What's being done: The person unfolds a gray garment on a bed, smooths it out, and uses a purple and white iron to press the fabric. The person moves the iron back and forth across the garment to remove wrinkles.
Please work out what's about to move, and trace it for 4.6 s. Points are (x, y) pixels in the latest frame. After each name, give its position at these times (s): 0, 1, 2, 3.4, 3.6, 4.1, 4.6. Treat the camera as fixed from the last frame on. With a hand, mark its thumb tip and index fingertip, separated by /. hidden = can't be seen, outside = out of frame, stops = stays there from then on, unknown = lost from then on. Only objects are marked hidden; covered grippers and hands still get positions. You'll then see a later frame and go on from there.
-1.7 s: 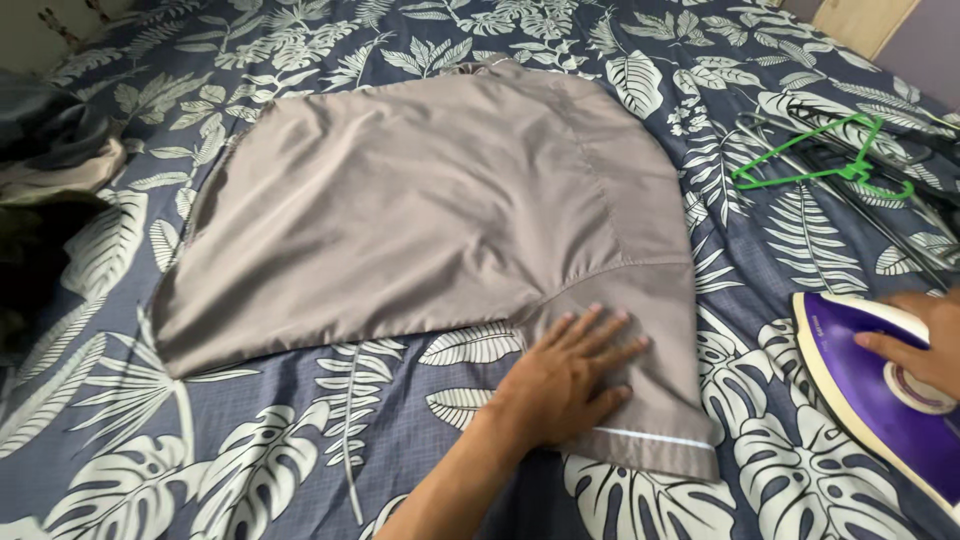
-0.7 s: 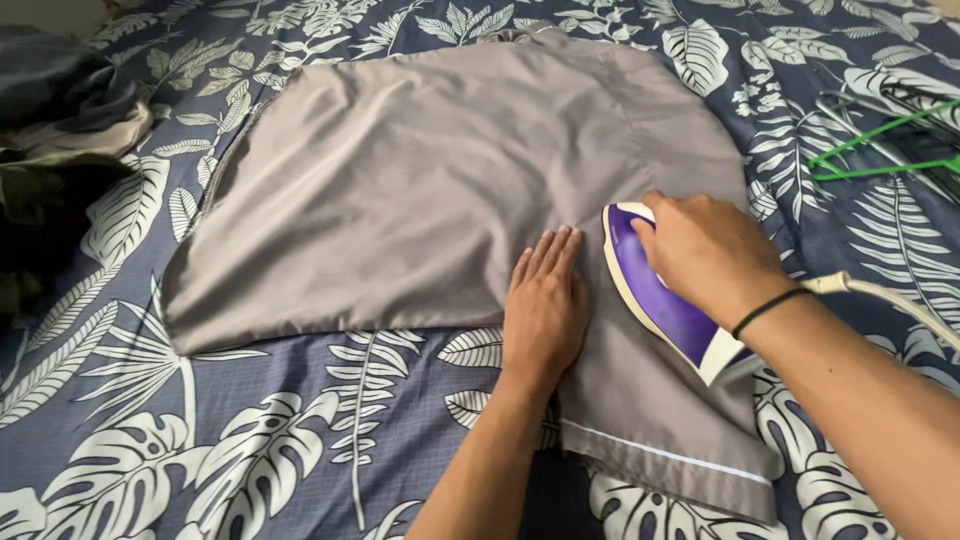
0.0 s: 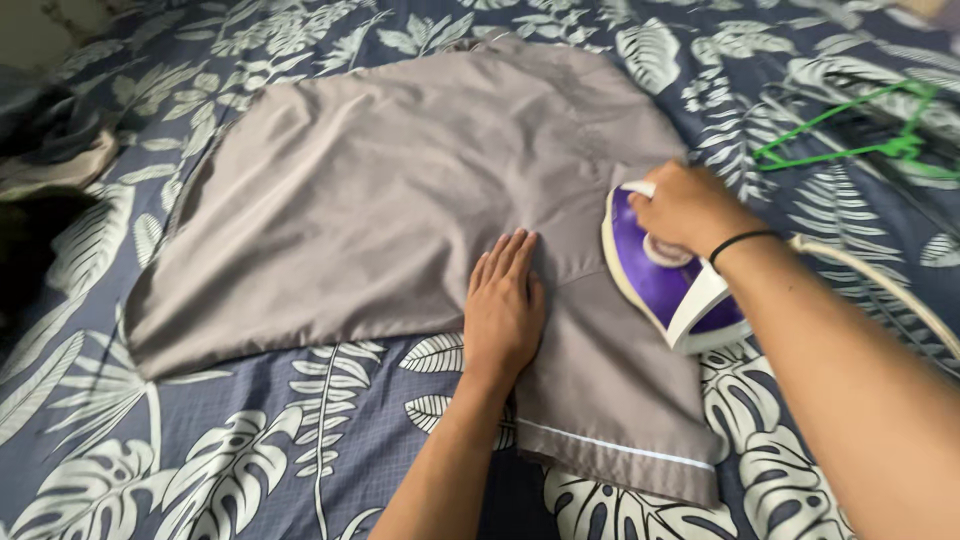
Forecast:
purple and white iron: (670, 270) (663, 242) (627, 305) (612, 378) (623, 379) (631, 440) (681, 365)
left hand: (532, 277)/(529, 232) (525, 283)/(511, 235) (529, 293)/(530, 257) (494, 336)/(473, 340) (502, 359)/(483, 358) (505, 365)/(483, 357) (559, 338)/(558, 281)
right hand: (633, 201)/(647, 205) (633, 180)/(647, 178) (590, 238)/(600, 238) (536, 351)/(532, 326) (550, 350)/(546, 332) (548, 406)/(522, 391) (639, 282)/(641, 273)

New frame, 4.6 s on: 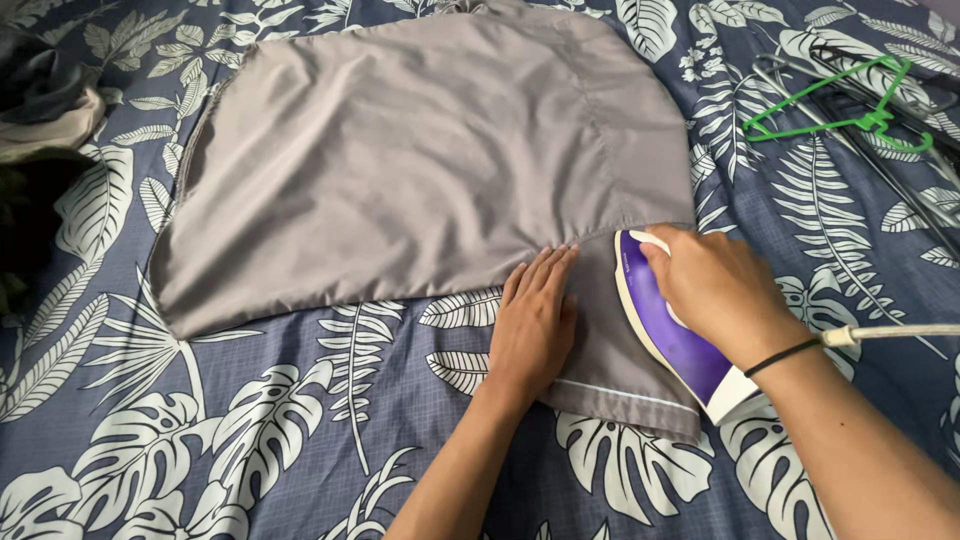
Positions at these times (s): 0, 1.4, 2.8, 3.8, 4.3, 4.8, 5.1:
purple and white iron: (682, 322) (683, 319) (679, 284) (658, 245) (630, 233) (621, 230) (603, 244)
left hand: (569, 299)/(570, 245) (579, 291)/(572, 246) (622, 296)/(614, 298) (580, 233)/(574, 184) (578, 238)/(565, 172) (546, 211)/(531, 164) (498, 204)/(489, 159)
right hand: (648, 246)/(647, 239) (653, 240)/(656, 243) (643, 206)/(644, 208) (624, 174)/(638, 185) (603, 163)/(618, 173) (578, 163)/(590, 164) (557, 188)/(561, 187)

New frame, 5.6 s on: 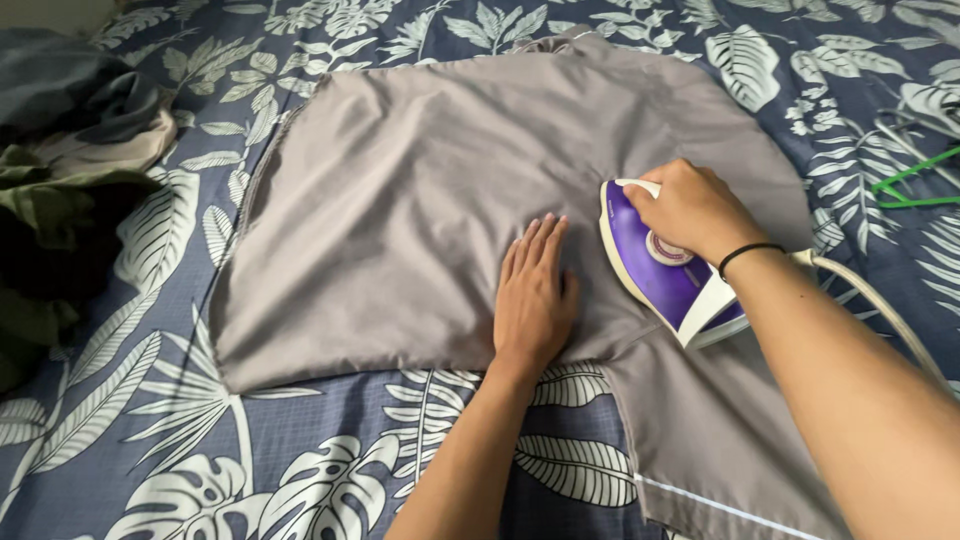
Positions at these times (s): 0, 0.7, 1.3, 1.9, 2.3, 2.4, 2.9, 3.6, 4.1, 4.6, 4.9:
purple and white iron: (670, 261) (650, 328) (628, 282) (574, 311) (487, 324) (502, 325) (624, 329) (588, 348) (486, 367) (356, 390) (374, 389)
left hand: (567, 274)/(559, 218) (533, 271)/(515, 224) (508, 272)/(487, 224) (380, 302)/(354, 254) (371, 308)/(343, 261) (370, 309)/(343, 261) (370, 308)/(342, 260) (252, 348)/(187, 323) (234, 415)/(222, 382) (239, 407)/(224, 397) (233, 385)/(219, 381)
right hand: (628, 191)/(639, 195) (592, 263)/(594, 254) (580, 220)/(591, 212) (506, 264)/(519, 273) (410, 289)/(426, 285) (428, 290)/(445, 286) (550, 298)/(555, 288) (509, 322)/(517, 309) (405, 344)/(424, 328) (262, 380)/(290, 360) (274, 382)/(303, 356)

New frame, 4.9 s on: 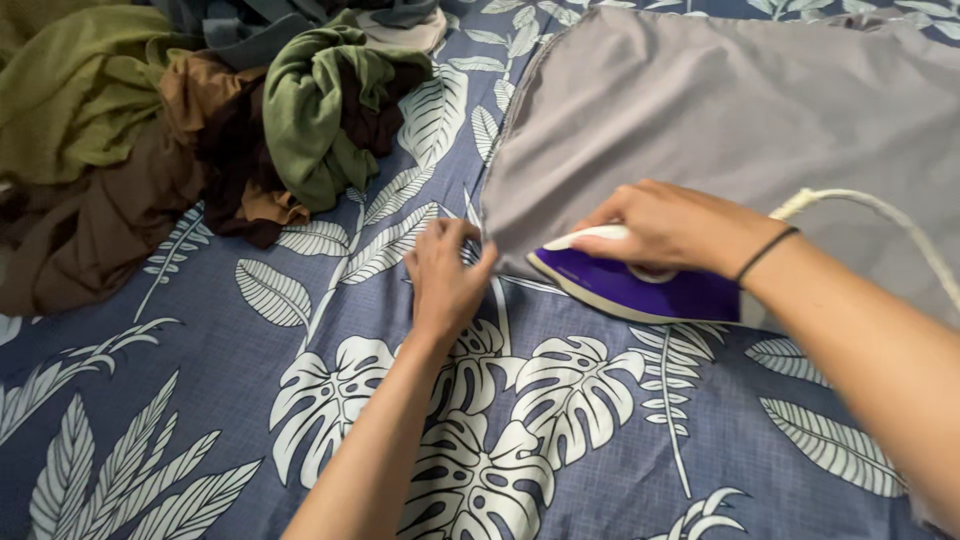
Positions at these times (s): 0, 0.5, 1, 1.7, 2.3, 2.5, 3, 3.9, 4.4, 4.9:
purple and white iron: (648, 276) (762, 294) (707, 270) (593, 195) (565, 268) (556, 251) (558, 262) (629, 235) (637, 262) (657, 249)
left hand: (494, 247)/(477, 242) (509, 167)/(500, 180) (479, 151)/(468, 142) (493, 186)/(475, 166) (478, 179)/(471, 182) (477, 178)/(470, 181) (482, 177)/(475, 168) (517, 213)/(521, 167) (569, 193)/(578, 152) (582, 201)/(587, 157)
right hand: (571, 244)/(577, 235) (694, 247)/(692, 243) (651, 216)/(655, 215) (546, 139)/(565, 137) (516, 205)/(537, 210) (510, 182)/(531, 187) (510, 191)/(528, 201) (594, 165)/(611, 165) (605, 197)/(623, 193) (624, 181)/(642, 187)

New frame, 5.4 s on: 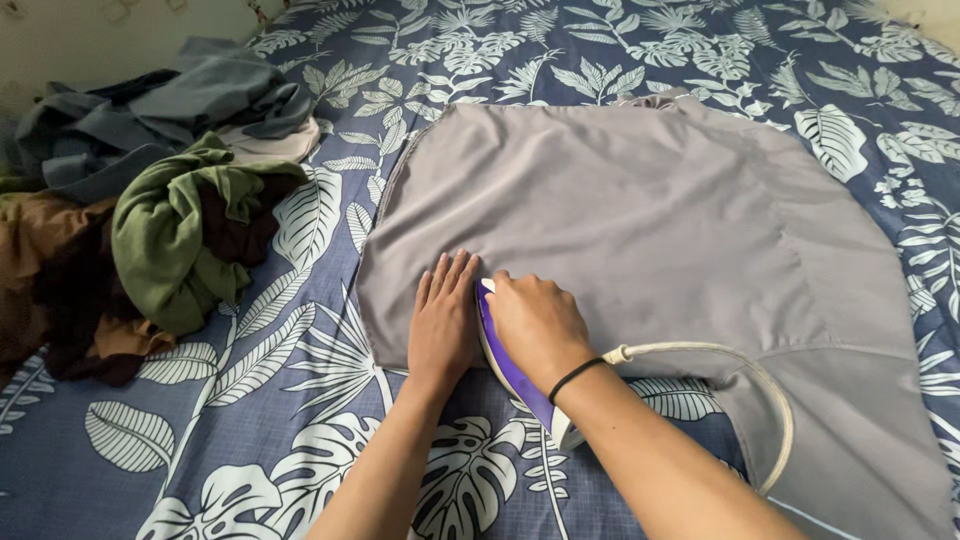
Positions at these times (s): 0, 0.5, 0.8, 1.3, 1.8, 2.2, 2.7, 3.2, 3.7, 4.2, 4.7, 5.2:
purple and white iron: (528, 360) (541, 319) (562, 344) (600, 308) (613, 346) (614, 358) (638, 331) (654, 370) (668, 316) (683, 320) (779, 301) (845, 326)
left hand: (474, 298)/(471, 257) (472, 298)/(473, 258) (481, 291)/(482, 251) (508, 286)/(500, 250) (511, 293)/(519, 255) (539, 294)/(543, 257) (546, 292)/(545, 259) (586, 296)/(586, 254) (593, 317)/(594, 257) (612, 289)/(608, 247) stops
right hand: (489, 300)/(505, 294) (506, 259)/(525, 261) (517, 286)/(536, 285) (568, 252)/(581, 251) (571, 285)/(575, 281) (579, 297)/(594, 293) (608, 269)/(615, 266) (616, 305)/(621, 297) (634, 258)/(643, 256) (651, 263)/(661, 256) (754, 240)/(765, 242) (808, 263)/(801, 259)

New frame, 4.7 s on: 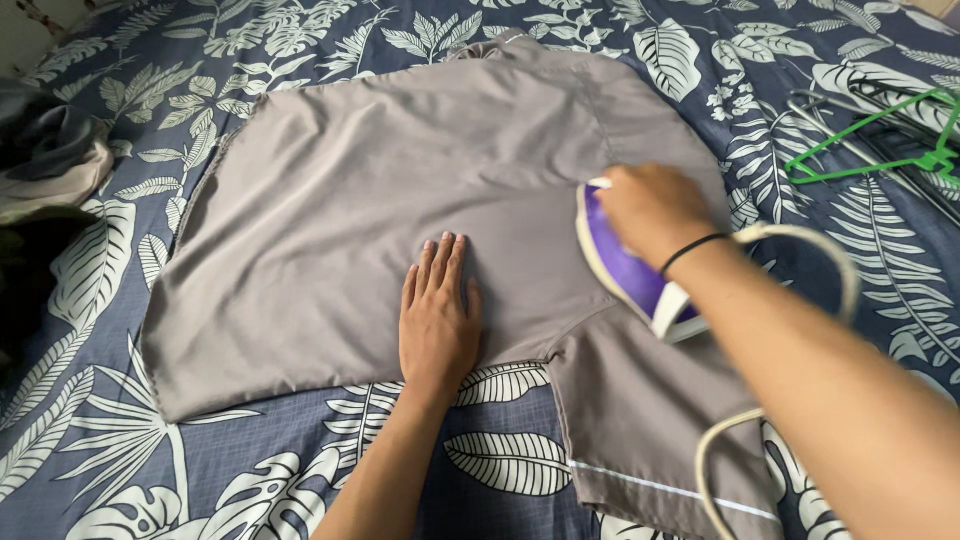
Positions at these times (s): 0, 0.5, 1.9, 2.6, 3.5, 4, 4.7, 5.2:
purple and white iron: (638, 260) (704, 272) (765, 261) (711, 308) (714, 328) (648, 333) (644, 341) (595, 353)
left hand: (469, 282)/(456, 237) (470, 282)/(455, 237) (585, 301)/(585, 248) (582, 342)/(568, 314) (556, 374)/(545, 336) (547, 379)/(542, 355) (549, 370)/(533, 365) (446, 341)/(440, 314)
right hand: (603, 200)/(616, 198) (662, 213)/(657, 209) (724, 194)/(725, 192) (639, 259)/(631, 252) (636, 286)/(627, 278) (568, 299)/(558, 290) (570, 312)/(557, 301) (525, 326)/(517, 318)

